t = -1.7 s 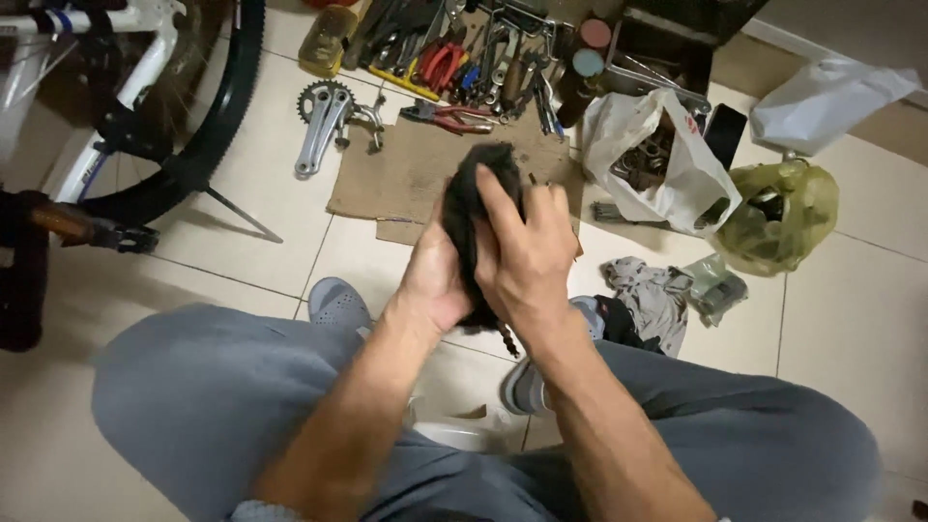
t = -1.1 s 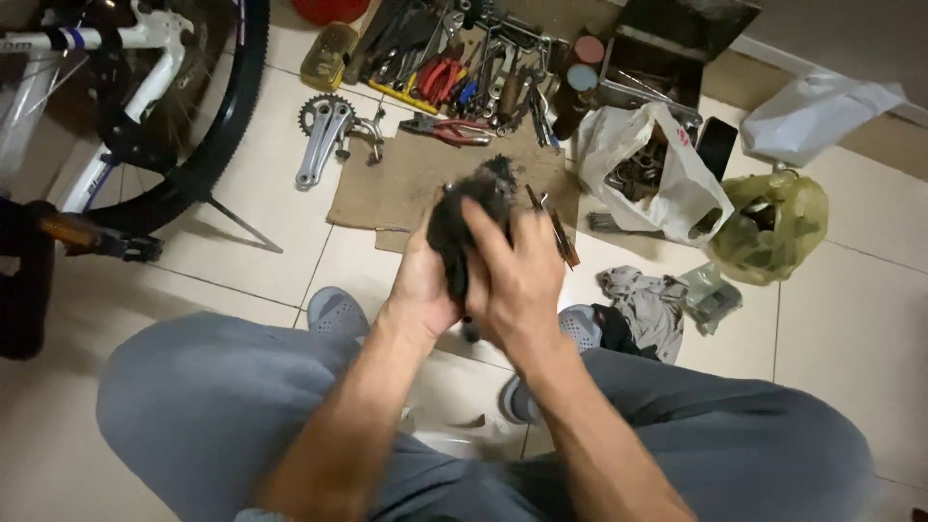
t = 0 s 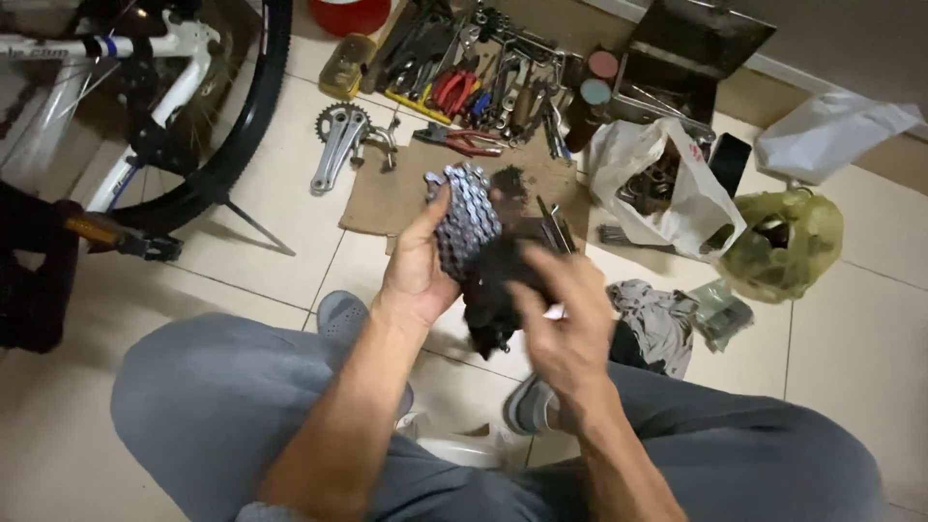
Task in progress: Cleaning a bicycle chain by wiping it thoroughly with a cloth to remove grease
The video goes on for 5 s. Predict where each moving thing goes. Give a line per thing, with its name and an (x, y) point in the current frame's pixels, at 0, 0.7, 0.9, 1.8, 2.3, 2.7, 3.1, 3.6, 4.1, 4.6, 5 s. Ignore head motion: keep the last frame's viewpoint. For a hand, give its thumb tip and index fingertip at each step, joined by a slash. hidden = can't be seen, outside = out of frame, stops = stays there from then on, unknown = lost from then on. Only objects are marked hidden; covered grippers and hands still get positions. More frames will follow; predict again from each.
metal bicycle chain: (464, 220) (452, 220) (452, 225) (507, 276) (510, 283) (500, 277) (512, 250) (511, 267) (508, 261) (503, 259) (500, 252)
black cloth: (499, 290) (528, 406) (534, 401) (563, 315) (589, 304) (538, 301) (517, 308) (520, 309) (505, 318) (510, 316) (499, 304)
left hand: (457, 186)/(482, 186) (476, 216)/(475, 206) (479, 225)/(477, 217) (530, 300)/(528, 271) (514, 265)/(523, 255) (521, 260)/(527, 253) (513, 257)/(529, 268) (504, 243)/(537, 263) (479, 221)/(536, 258) (474, 214)/(536, 241) (465, 200)/(533, 229)
right hand: (512, 282)/(526, 250) (525, 346)/(527, 326) (538, 342)/(538, 335) (582, 247)/(588, 243) (664, 270)/(619, 250) (544, 286)/(556, 253) (517, 309)/(541, 270) (517, 317)/(534, 271) (506, 321)/(513, 288) (523, 315)/(518, 288) (498, 312)/(501, 283)

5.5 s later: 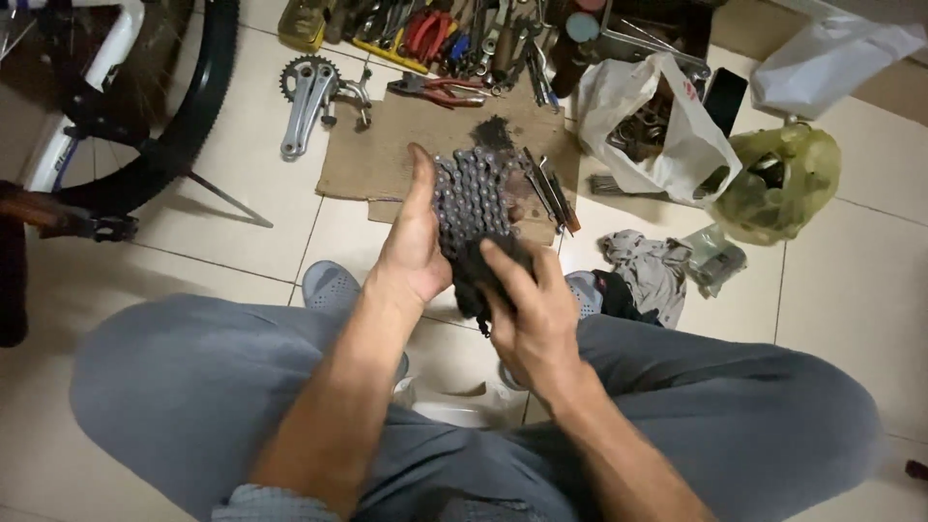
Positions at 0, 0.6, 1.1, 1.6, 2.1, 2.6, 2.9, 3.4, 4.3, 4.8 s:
metal bicycle chain: (470, 203) (460, 193) (467, 194) (462, 190) (478, 206) (503, 222) (501, 228) (511, 257) (504, 293) (505, 257)
black cloth: (484, 276) (514, 299) (516, 367) (470, 381) (481, 354) (489, 322) (511, 321) (560, 319) (559, 311) (586, 285)
left hand: (408, 135)/(507, 164) (387, 140)/(477, 140) (411, 154)/(483, 139) (453, 174)/(469, 143) (382, 172)/(486, 166) (417, 180)/(523, 190) (500, 238)/(517, 229) (516, 272)/(523, 246) (540, 271)/(549, 266) (474, 186)/(539, 201)
right hand: (483, 278)/(482, 247) (516, 289)/(521, 266) (483, 322)/(489, 313) (458, 318)/(446, 322) (452, 318)/(469, 273) (482, 263)/(494, 268) (507, 251)/(506, 265) (546, 263)/(601, 218) (552, 247)/(546, 229) (647, 196)/(626, 216)

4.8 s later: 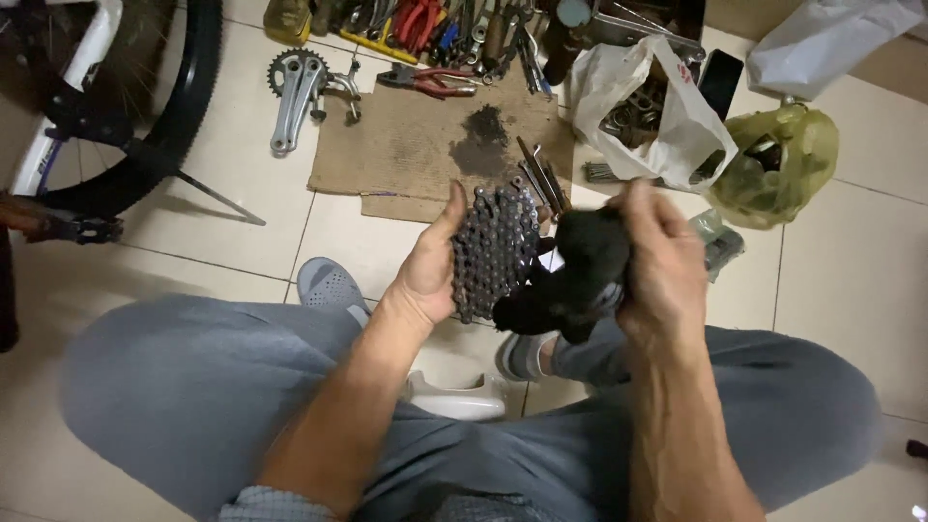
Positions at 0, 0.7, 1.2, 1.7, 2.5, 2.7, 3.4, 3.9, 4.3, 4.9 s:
metal bicycle chain: (493, 249) (474, 283) (503, 194) (473, 196) (478, 177) (462, 197) (472, 182) (458, 189) (481, 167) (447, 174)
black cloth: (574, 276) (500, 259) (465, 261) (448, 285) (443, 280) (439, 288) (443, 298) (438, 270) (431, 286) (433, 266)
left hand: (458, 178)/(525, 192) (466, 179)/(524, 208) (441, 153)/(523, 192) (408, 150)/(496, 191) (428, 144)/(498, 176) (419, 146)/(502, 183) (435, 141)/(484, 168) (422, 144)/(482, 157) (435, 152)/(481, 160) (393, 105)/(477, 123)
right hand: (633, 183)/(613, 204) (509, 221)/(511, 187) (474, 247)/(469, 220) (458, 274)/(446, 253) (450, 249)/(438, 214) (449, 288)/(438, 255) (455, 265)/(447, 232) (440, 289)/(435, 259) (445, 229)/(447, 198) (435, 277)/(434, 249)

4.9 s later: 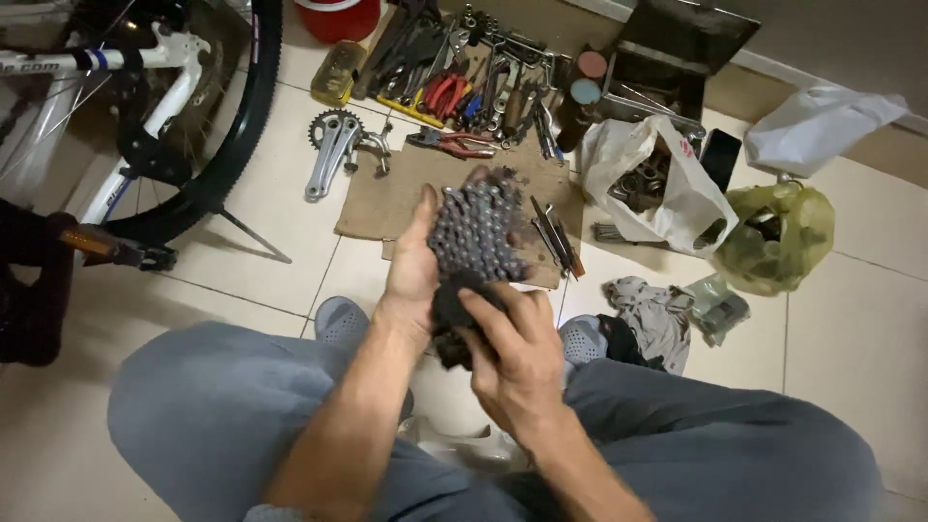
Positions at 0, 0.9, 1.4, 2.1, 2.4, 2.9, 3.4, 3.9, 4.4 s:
metal bicycle chain: (478, 232) (472, 251) (486, 268) (503, 234) (498, 242) (500, 222) (481, 254) stops
black cloth: (461, 312) (561, 293) (532, 287) (469, 316) (464, 320) (465, 296) (508, 359) (500, 354) (480, 346)
left hand: (437, 172)/(508, 191) (467, 235)/(478, 220) (488, 232)/(506, 218) (456, 209)/(510, 213) (458, 204)/(509, 192) (452, 188)/(514, 199) (429, 191)/(493, 174) (433, 197)/(494, 179) (457, 194)/(481, 197)
right hand: (461, 322)/(463, 296) (568, 295)/(585, 269) (536, 268)/(548, 242) (474, 290)/(468, 275) (478, 310)/(468, 297) (484, 270)/(478, 258) (527, 345)/(534, 338) (505, 309)/(500, 267) (497, 309)/(493, 275)

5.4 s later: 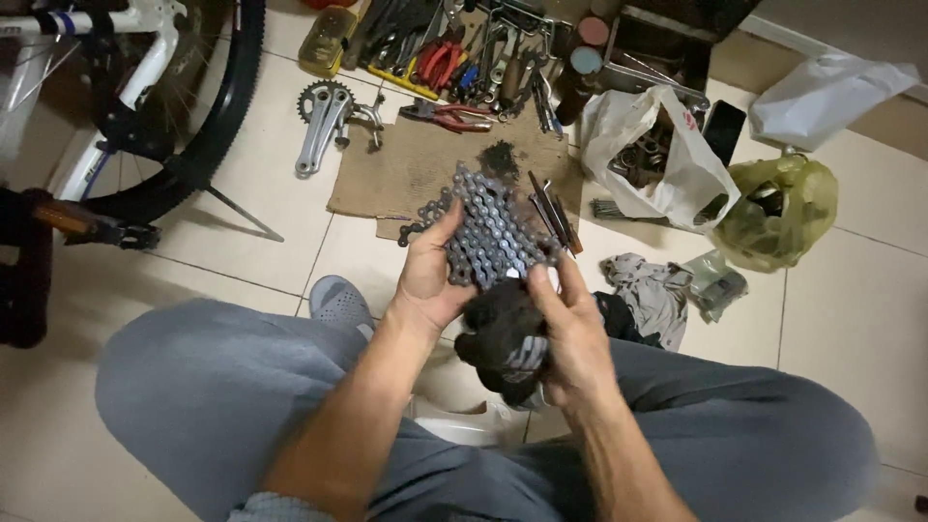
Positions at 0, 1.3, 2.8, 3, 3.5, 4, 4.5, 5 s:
metal bicycle chain: (487, 232) (469, 232) (474, 231) (481, 197) (474, 194) (473, 203) (468, 217) (469, 225)
black cloth: (505, 336) (498, 255) (509, 246) (486, 259) (489, 264) (515, 263) (537, 277) (540, 262)
left hand: (468, 200)/(493, 198) (444, 192)/(516, 200) (439, 183)/(526, 186) (417, 197)/(488, 200) (449, 193)/(498, 203) (448, 201)/(489, 198) (483, 221)/(496, 212) (493, 216)/(502, 215)
right hand: (536, 267)/(541, 240) (509, 218)/(520, 197) (515, 204)/(537, 174) (456, 256)/(487, 220) (494, 268)/(501, 227) (483, 271)/(518, 229) (531, 254)/(573, 203) (529, 258)/(560, 209)

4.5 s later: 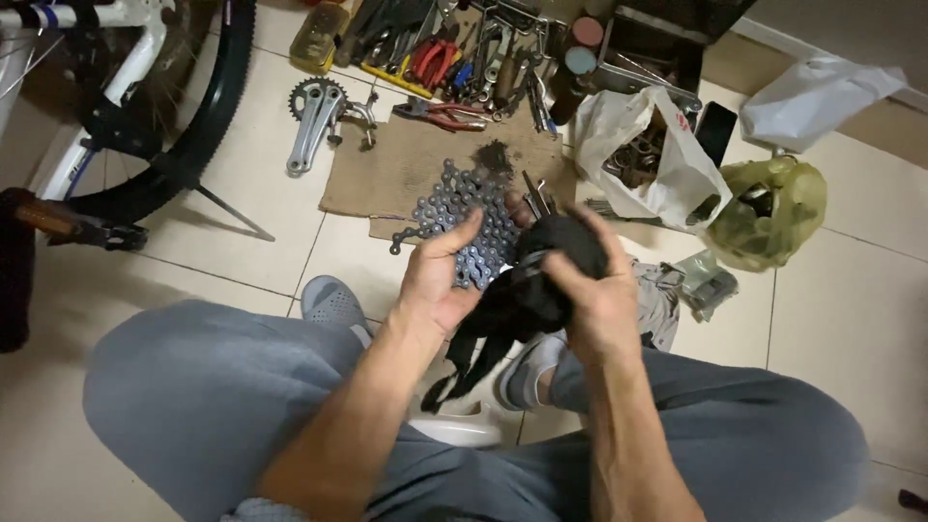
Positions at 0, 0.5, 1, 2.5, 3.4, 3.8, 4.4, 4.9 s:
metal bicycle chain: (467, 222) (467, 228) (473, 229) (480, 224) (487, 204) (494, 200) (472, 201) (478, 187)
black cloth: (536, 283) (540, 268) (517, 291) (557, 291) (484, 260) (481, 266) (499, 293) (466, 247)
left hand: (482, 225)/(495, 216) (491, 220)/(500, 219) (525, 230)/(513, 233) (510, 246)/(489, 238) (416, 205)/(512, 203) (416, 205)/(498, 216) (387, 176)/(477, 165) (408, 190)/(494, 192)
right hand: (530, 259)/(572, 208) (529, 263)/(560, 214) (519, 281)/(555, 254) (607, 261)/(626, 248) (513, 286)/(507, 233) (498, 289)/(500, 244) (516, 303)/(516, 267) (487, 242)/(475, 209)

